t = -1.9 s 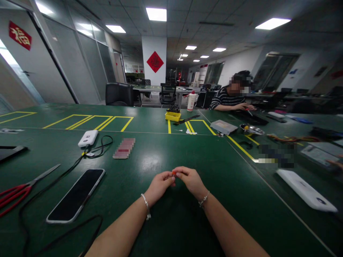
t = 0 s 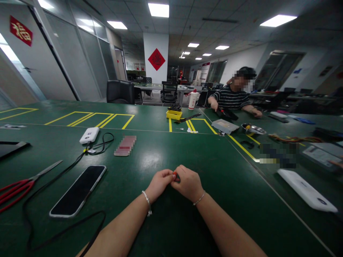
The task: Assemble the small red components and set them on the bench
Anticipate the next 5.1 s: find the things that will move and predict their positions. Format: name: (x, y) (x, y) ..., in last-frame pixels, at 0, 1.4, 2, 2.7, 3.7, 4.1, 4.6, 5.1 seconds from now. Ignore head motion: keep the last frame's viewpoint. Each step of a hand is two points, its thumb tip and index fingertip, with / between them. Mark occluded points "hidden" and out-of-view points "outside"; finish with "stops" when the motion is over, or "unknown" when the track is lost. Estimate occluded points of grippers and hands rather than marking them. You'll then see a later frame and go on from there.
small red plastic cap: (175, 174) (178, 172) (182, 168) hidden hidden hidden (239, 173) (229, 170)
small dark component with metal tip: (177, 178) (179, 177) hidden hidden hidden hidden (208, 161) (168, 173)
left hand: (175, 177)/(176, 180) (176, 175)/(179, 177) (175, 174)/(178, 174) (172, 172)/(175, 170) (171, 173)/(175, 170) (170, 169)/(174, 168) (165, 164)/(176, 168) (161, 161)/(173, 165)
right hand: (175, 178)/(176, 178) (175, 178)/(176, 176) (182, 170)/(183, 166) (232, 167)/(242, 166) (235, 167)/(243, 167) (237, 170)/(238, 171) (206, 162)/(204, 159) (217, 161)/(221, 154)

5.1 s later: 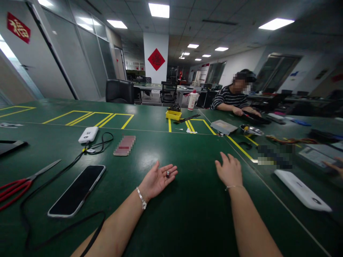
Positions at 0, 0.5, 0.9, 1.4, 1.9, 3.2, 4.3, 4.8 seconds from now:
small red plastic cap: (228, 171) (221, 168) (177, 166) (178, 174) (175, 167) (177, 169) stops
left hand: (161, 162)/(173, 166) (168, 171)/(171, 163) (171, 171)/(168, 164) (172, 174)/(174, 167) (172, 171)/(171, 167) (173, 170)/(174, 169) (170, 167)/(170, 166) (169, 165)/(172, 170)
right hand: (216, 162)/(220, 155) (218, 170)/(215, 170) (179, 167)/(181, 165) (183, 166)/(178, 162) (176, 171)/(175, 166) (179, 165)/(178, 168) stops

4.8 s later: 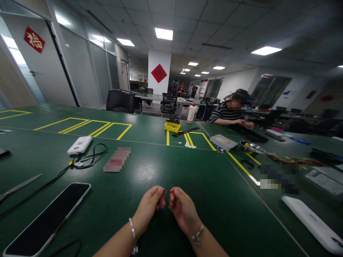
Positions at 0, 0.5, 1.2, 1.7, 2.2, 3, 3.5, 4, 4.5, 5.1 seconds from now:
small red plastic cap: (173, 192) (170, 193) (173, 192) (170, 193) (168, 192) (213, 193) (238, 194) stops
small dark component with metal tip: (164, 192) (165, 190) (164, 194) (165, 195) (163, 195) (204, 195) (236, 195) (236, 195) (212, 193) (182, 191)
left hand: (163, 189)/(166, 195) (165, 193)/(164, 188) (166, 198)/(168, 192) (167, 199)/(167, 195) (164, 197)/(164, 195) (161, 193)/(160, 185) (161, 192)/(162, 184) (165, 198)/(166, 187) (163, 199)/(166, 190) (166, 193)/(171, 190)
right hand: (175, 191)/(173, 191) (172, 196)/(174, 192) (176, 191)/(176, 188) (171, 191)/(171, 193) (171, 193)/(166, 191) (236, 191)/(234, 191) (206, 183)/(205, 176) (203, 184)/(206, 177) (234, 191)/(231, 194) (181, 190)/(177, 188)

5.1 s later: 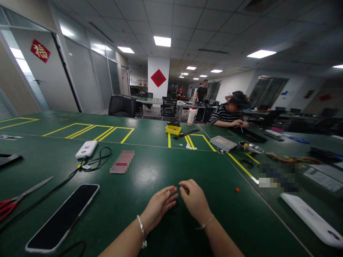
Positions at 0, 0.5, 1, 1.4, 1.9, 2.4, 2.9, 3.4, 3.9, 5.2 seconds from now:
small red plastic cap: (237, 190) (237, 190) (216, 187) (197, 185) (186, 186) (185, 188) (181, 190) (181, 186) (178, 189) (173, 194)
small dark component with metal tip: (185, 188) hidden hidden hidden (166, 189) (168, 189) (169, 190) (171, 191) (172, 192) hidden
left hand: (171, 191)/(175, 188) (165, 187)/(166, 184) (165, 187)/(165, 185) (166, 187)/(166, 184) (169, 190)/(170, 187) (171, 190)/(171, 193) (171, 193)/(171, 188) (172, 198)/(173, 195) (172, 198)/(173, 200) (174, 197)/(170, 203)
right hand: (184, 188)/(181, 186) (204, 182)/(207, 173) (231, 193)/(227, 189) (199, 184)/(196, 183) (186, 182)/(185, 185) (184, 183)/(183, 187) (182, 185)/(180, 188) (183, 183)/(180, 187) (179, 187)/(177, 189) (174, 195)/(169, 192)

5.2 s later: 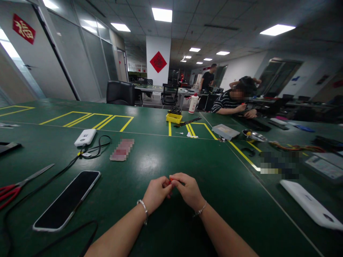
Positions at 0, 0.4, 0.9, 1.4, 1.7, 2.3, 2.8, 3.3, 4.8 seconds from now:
small red plastic cap: (173, 181) (174, 182) (173, 182) (172, 182) (173, 181) (172, 177) (172, 176) (234, 171) hidden
left hand: (174, 184)/(170, 189) (172, 183)/(171, 189) (171, 180)/(177, 186) (171, 181)/(177, 186) (171, 181)/(176, 186) (173, 181)/(173, 187) (171, 180)/(175, 183) (171, 180)/(174, 182) (174, 183)/(179, 182)
right hand: (174, 182)/(169, 179) (172, 188)/(169, 177) (174, 187)/(170, 179) (174, 186)/(170, 179) (173, 185)/(169, 177) (174, 184)/(170, 176) (172, 185)/(170, 176) (230, 172)/(234, 170) (231, 173)/(238, 174)

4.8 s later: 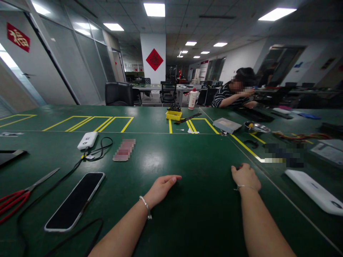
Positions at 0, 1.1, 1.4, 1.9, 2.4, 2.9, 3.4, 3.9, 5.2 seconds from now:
small red plastic cap: hidden (241, 174) (241, 174) (218, 171) (199, 168) (177, 174) stops
small dark component with metal tip: hidden hidden (167, 178) (164, 174) (166, 171) (171, 175) (171, 176) (172, 176) (174, 173)
left hand: (176, 178)/(182, 178) (168, 169)/(176, 175) (168, 172)/(174, 171) (165, 171)/(165, 170) (166, 169)/(169, 165) (170, 173)/(171, 173) (170, 173)/(172, 175) (171, 173)/(173, 175) (175, 178)/(177, 170)
right hand: (234, 166)/(241, 167) (171, 184)/(169, 179) (185, 172)/(184, 164) (236, 173)/(233, 168) (200, 168)/(199, 166) (179, 175)/(178, 171) (181, 173)/(180, 170) stops

